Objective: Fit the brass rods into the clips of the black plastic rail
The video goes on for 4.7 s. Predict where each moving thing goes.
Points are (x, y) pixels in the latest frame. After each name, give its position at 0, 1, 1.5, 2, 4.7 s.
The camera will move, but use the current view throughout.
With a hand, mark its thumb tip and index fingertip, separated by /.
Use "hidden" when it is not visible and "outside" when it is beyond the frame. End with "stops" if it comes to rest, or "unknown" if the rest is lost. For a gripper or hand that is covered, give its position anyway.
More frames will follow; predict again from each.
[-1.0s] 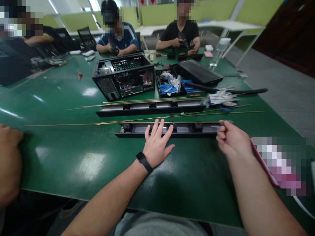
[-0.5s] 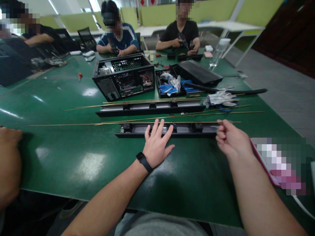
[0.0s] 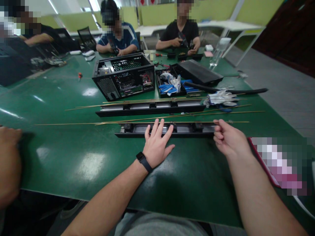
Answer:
thin brass rod: (143, 123) (156, 123) (165, 123) hidden (188, 122)

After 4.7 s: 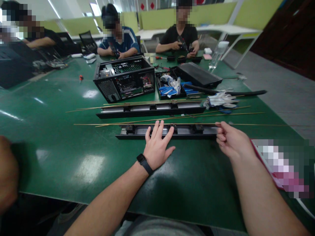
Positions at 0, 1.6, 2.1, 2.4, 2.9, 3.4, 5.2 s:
thin brass rod: (188, 124) (207, 125) (211, 125) (215, 123) stops
right hand: (216, 119)/(217, 123) (222, 120)/(223, 123) (220, 121)/(219, 124) (218, 120)/(218, 122) (217, 120)/(218, 120) (216, 119)/(218, 122) (230, 122)/(229, 122)

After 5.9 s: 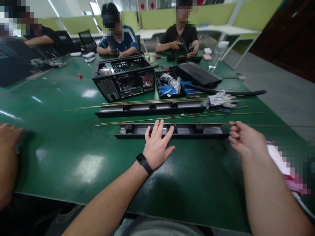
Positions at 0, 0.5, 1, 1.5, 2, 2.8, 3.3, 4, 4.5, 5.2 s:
thin brass rod: (219, 124) (219, 124) (219, 123) (221, 124) (224, 124) (224, 124) (224, 124) (226, 124) (225, 124) (216, 124)
right hand: (234, 123)/(232, 122) (234, 124)/(232, 122) (233, 123)/(232, 123) (236, 125)/(237, 122) (239, 124)/(241, 123) (240, 124)/(241, 124) (235, 120)/(241, 125) (242, 124)/(246, 125) (243, 123)/(247, 126) (230, 122)/(233, 125)

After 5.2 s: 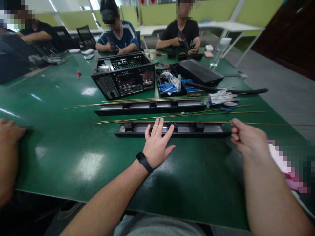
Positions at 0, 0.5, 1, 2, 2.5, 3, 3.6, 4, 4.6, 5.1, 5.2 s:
thin brass rod: (217, 123) (212, 122) (207, 122) (200, 122) (197, 122) (194, 122) (190, 123) (189, 122) (185, 123) (182, 122) (181, 122)

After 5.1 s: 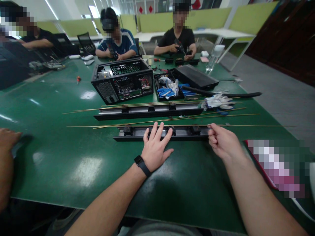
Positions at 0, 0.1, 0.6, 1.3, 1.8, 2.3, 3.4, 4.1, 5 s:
thin brass rod: (180, 125) (179, 125) (174, 125) (171, 125) (167, 126) (161, 126) (152, 126) (146, 126) (141, 126)

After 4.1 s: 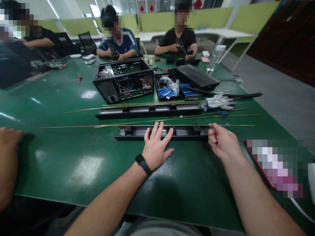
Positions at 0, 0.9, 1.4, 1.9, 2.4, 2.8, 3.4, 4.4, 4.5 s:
thin brass rod: (147, 126) (142, 125) (138, 126) (135, 126) (133, 126) (131, 126) (128, 126) (124, 126) (125, 126)

